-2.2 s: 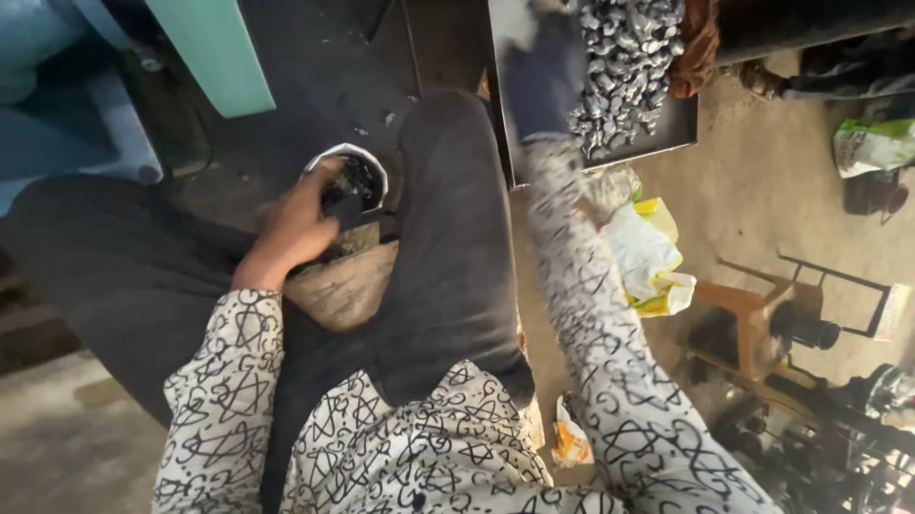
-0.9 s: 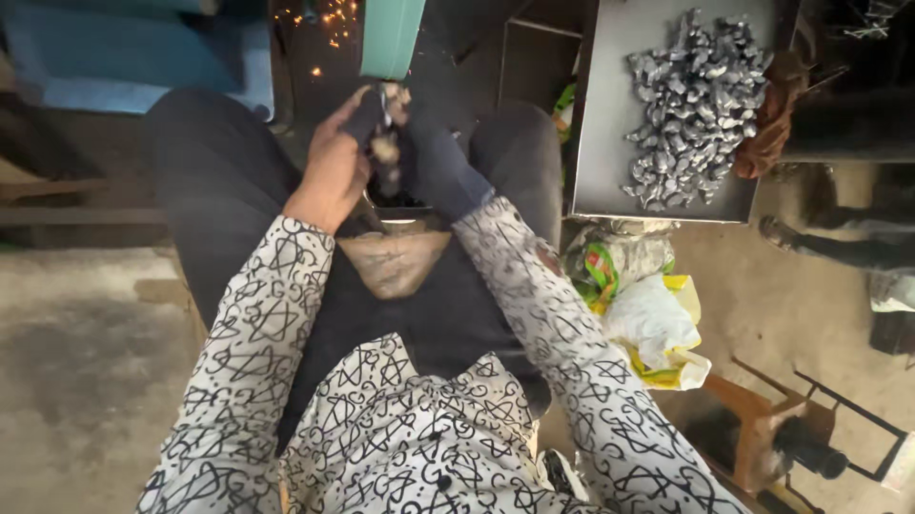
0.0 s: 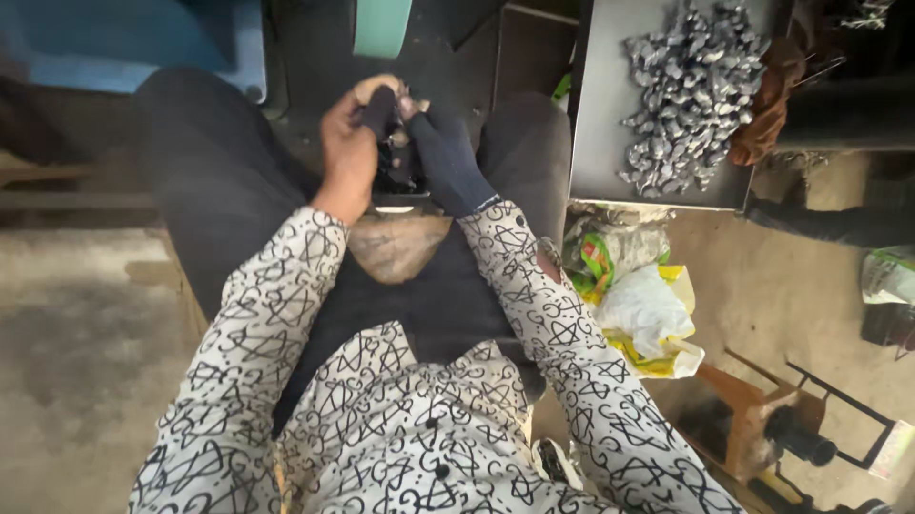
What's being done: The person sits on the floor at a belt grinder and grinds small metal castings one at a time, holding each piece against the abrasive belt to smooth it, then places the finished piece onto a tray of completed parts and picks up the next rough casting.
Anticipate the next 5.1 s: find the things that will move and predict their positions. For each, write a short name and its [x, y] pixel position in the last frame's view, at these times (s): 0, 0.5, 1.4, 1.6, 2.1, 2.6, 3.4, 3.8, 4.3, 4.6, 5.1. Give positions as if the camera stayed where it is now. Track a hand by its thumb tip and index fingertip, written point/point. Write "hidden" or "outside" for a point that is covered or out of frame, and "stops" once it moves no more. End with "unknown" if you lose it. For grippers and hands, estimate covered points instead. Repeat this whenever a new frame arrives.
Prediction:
small metal casting: [402, 103] [390, 67] [381, 77] hidden hidden hidden hidden hidden hidden hidden hidden
small metal casting: hidden hidden hidden hidden [588, 10] [365, 135] [370, 135] [405, 62] [385, 113] [399, 61] [382, 65]
left hand: [383, 103]/[392, 84] [375, 88]/[390, 75] [373, 124]/[382, 83] [382, 194]/[400, 146] [396, 155]/[417, 119] [353, 96]/[363, 92] [357, 112]/[373, 92] [396, 100]/[406, 66] [363, 87]/[378, 84] [385, 85]/[398, 68] [374, 84]/[389, 78]
right hand: [405, 102]/[401, 107] [401, 56]/[400, 64] [396, 114]/[395, 92] [541, 64]/[547, 39] [548, 53]/[560, 25] [377, 124]/[368, 130] [382, 117]/[382, 103] [422, 62]/[410, 67] [386, 112]/[390, 97] [416, 58]/[407, 52] [388, 95]/[382, 103]

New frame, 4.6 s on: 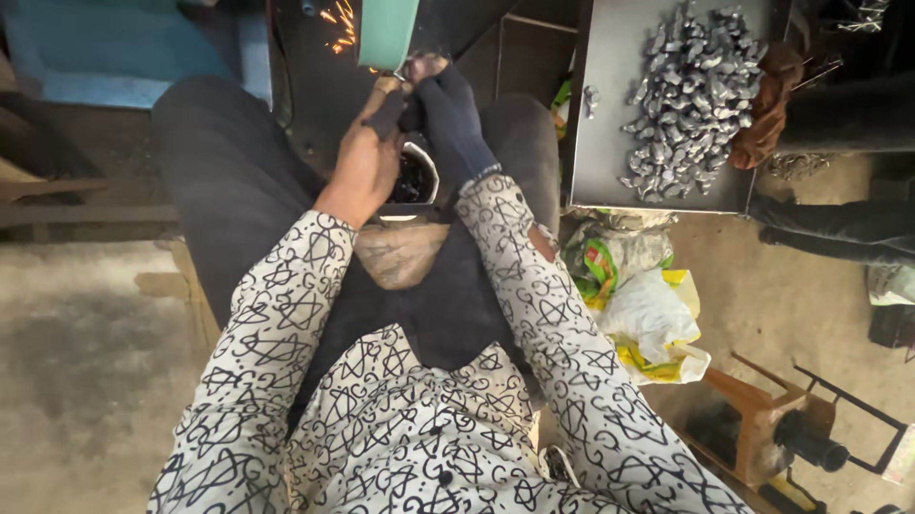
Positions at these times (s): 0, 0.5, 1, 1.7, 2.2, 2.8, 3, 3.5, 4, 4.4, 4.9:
small metal casting: [590, 101] [590, 101] [594, 81] [371, 151] [391, 80] [398, 82] [415, 76] [391, 119] [399, 90] [376, 79] [401, 111]
left hand: [388, 96]/[400, 80] [378, 95]/[392, 89] [393, 215]/[415, 179] [365, 116]/[373, 107] [379, 97]/[392, 79] [380, 112]/[386, 85] [406, 116]/[410, 84] [370, 100]/[380, 96] [389, 127]/[394, 85] [381, 89]/[389, 85] [378, 127]/[398, 106]
right hand: [418, 69]/[410, 64] [391, 106]/[386, 113] [586, 92]/[596, 67] [380, 136]/[369, 142] [392, 87]/[382, 97] [410, 78]/[397, 84] [431, 75]/[415, 80] [386, 120]/[396, 105] [411, 100]/[407, 102] [384, 103]/[382, 102] [403, 128]/[414, 111]

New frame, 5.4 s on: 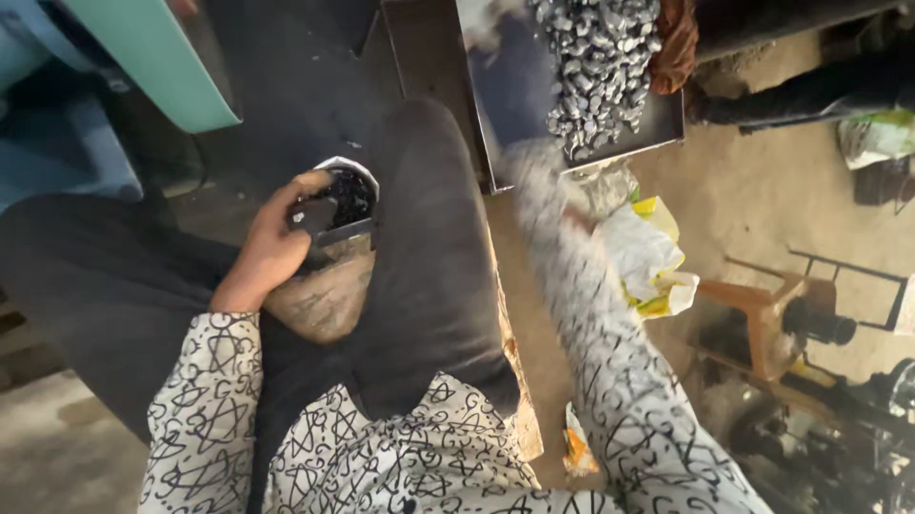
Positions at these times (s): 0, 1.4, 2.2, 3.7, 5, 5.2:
small metal casting: hidden [251, 138] [288, 143] hidden hidden hidden
left hand: [313, 220]/[324, 183] [248, 155]/[257, 137] [285, 167]/[277, 133] [324, 239]/[333, 185] [241, 133]/[266, 127] [245, 161]/[259, 148]
right hand: [467, 46]/[493, 24] [275, 158]/[279, 154] [300, 137]/[296, 146] [539, 98]/[550, 67] [264, 140]/[263, 145] [274, 161]/[277, 151]

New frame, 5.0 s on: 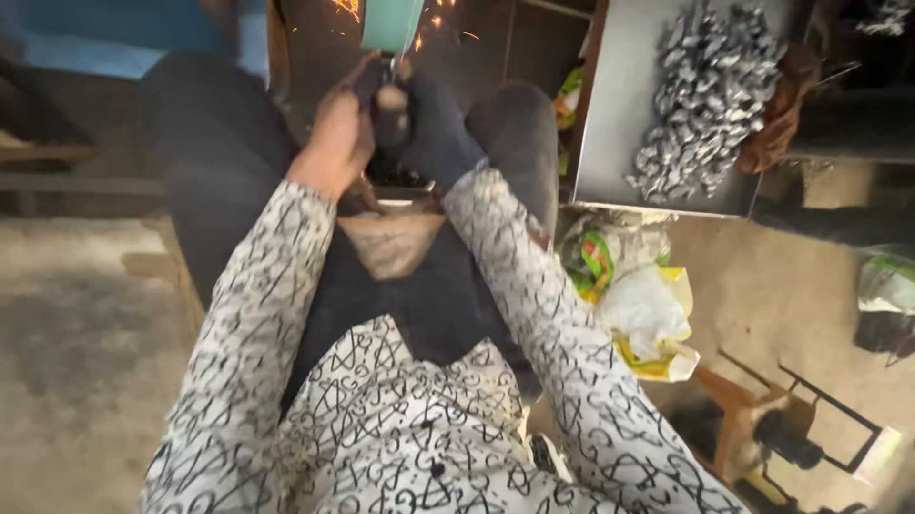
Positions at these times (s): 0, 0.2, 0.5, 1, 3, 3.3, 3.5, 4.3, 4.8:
small metal casting: [390, 66] [383, 79] [385, 87] [405, 86] hidden hidden hidden hidden hidden
small metal casting: hidden hidden hidden hidden hidden [443, 64] [389, 117] [391, 67] [380, 111]
left hand: [379, 65]/[401, 69] [369, 92]/[384, 86] [367, 90]/[372, 73] [388, 90]/[396, 79] [389, 194]/[407, 148] [394, 126]/[405, 82] [372, 103]/[380, 80] [376, 89]/[395, 62] [362, 103]/[372, 74]
right hand: [391, 80]/[387, 85] [393, 102]/[399, 94] [400, 88]/[392, 92] [411, 100]/[398, 109] [617, 65]/[636, 51] [473, 74]/[479, 64] [377, 128]/[371, 117] [391, 85]/[383, 89] [392, 101]/[384, 99]

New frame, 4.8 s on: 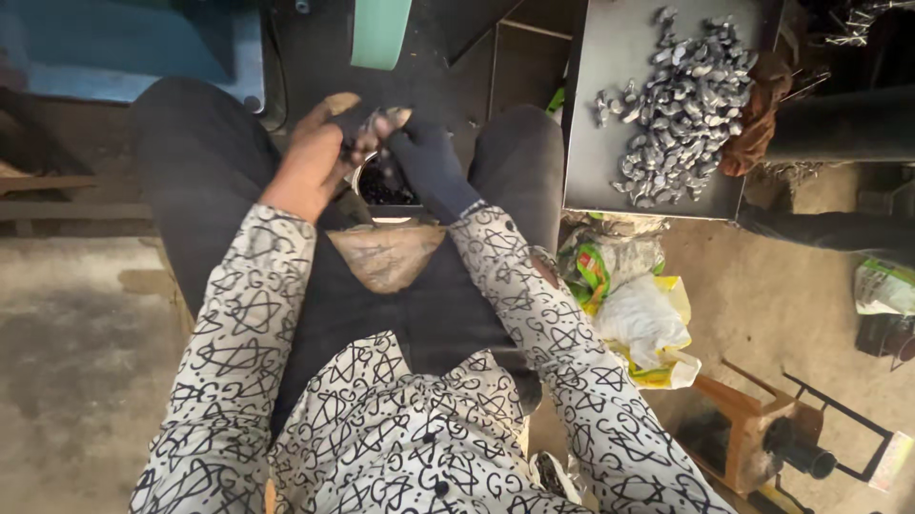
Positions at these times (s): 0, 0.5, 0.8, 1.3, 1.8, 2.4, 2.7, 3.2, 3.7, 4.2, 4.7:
small metal casting: [372, 127] [400, 102] [392, 100] [384, 102] [382, 93] [371, 86] hidden hidden hidden hidden hidden
small metal casting: hidden hidden hidden hidden hidden hidden hidden [426, 100] [378, 85] [378, 105] [391, 76]
left hand: [354, 120]/[363, 93] [390, 110]/[395, 92] [365, 110]/[372, 89] [378, 107]/[385, 87] [378, 107]/[387, 94] [373, 116]/[387, 93] [384, 193]/[396, 133] [395, 135]/[398, 102] [364, 97]/[382, 87] [361, 118]/[375, 105] [384, 107]/[392, 77]
right hand: [383, 117]/[375, 116] [411, 105]/[404, 116] [388, 105]/[390, 93] [390, 118]/[390, 117] [384, 124]/[381, 119] [389, 116]/[390, 107] [525, 92]/[539, 71] [479, 87]/[475, 83] [388, 100]/[375, 104] [380, 124]/[386, 109] [406, 77]/[401, 76]

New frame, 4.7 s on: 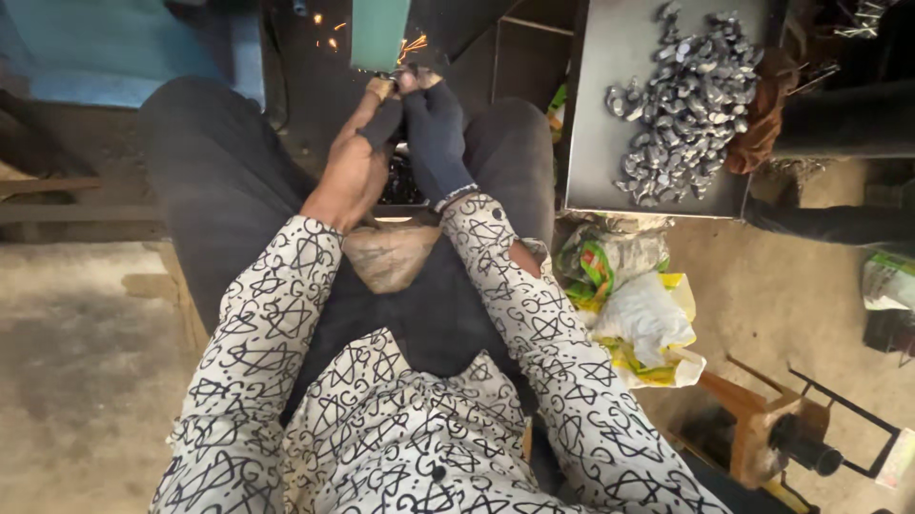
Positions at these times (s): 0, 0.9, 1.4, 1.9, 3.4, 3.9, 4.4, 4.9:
small metal casting: hidden hidden hidden hidden [376, 133] [383, 100] [384, 94] [384, 102]
left hand: [385, 108]/[392, 78] [378, 99]/[398, 82] [378, 95]/[390, 95] [391, 190]/[405, 149] [366, 112]/[368, 102] [370, 97]/[394, 89] [372, 98]/[387, 93] [362, 115]/[367, 89]
right hand: [407, 78]/[401, 77] [415, 68]/[402, 76] [388, 103]/[378, 114] [550, 87]/[594, 68] [385, 135]/[369, 153] [394, 101]/[388, 113] [387, 99]/[377, 112] [398, 101]/[389, 107]

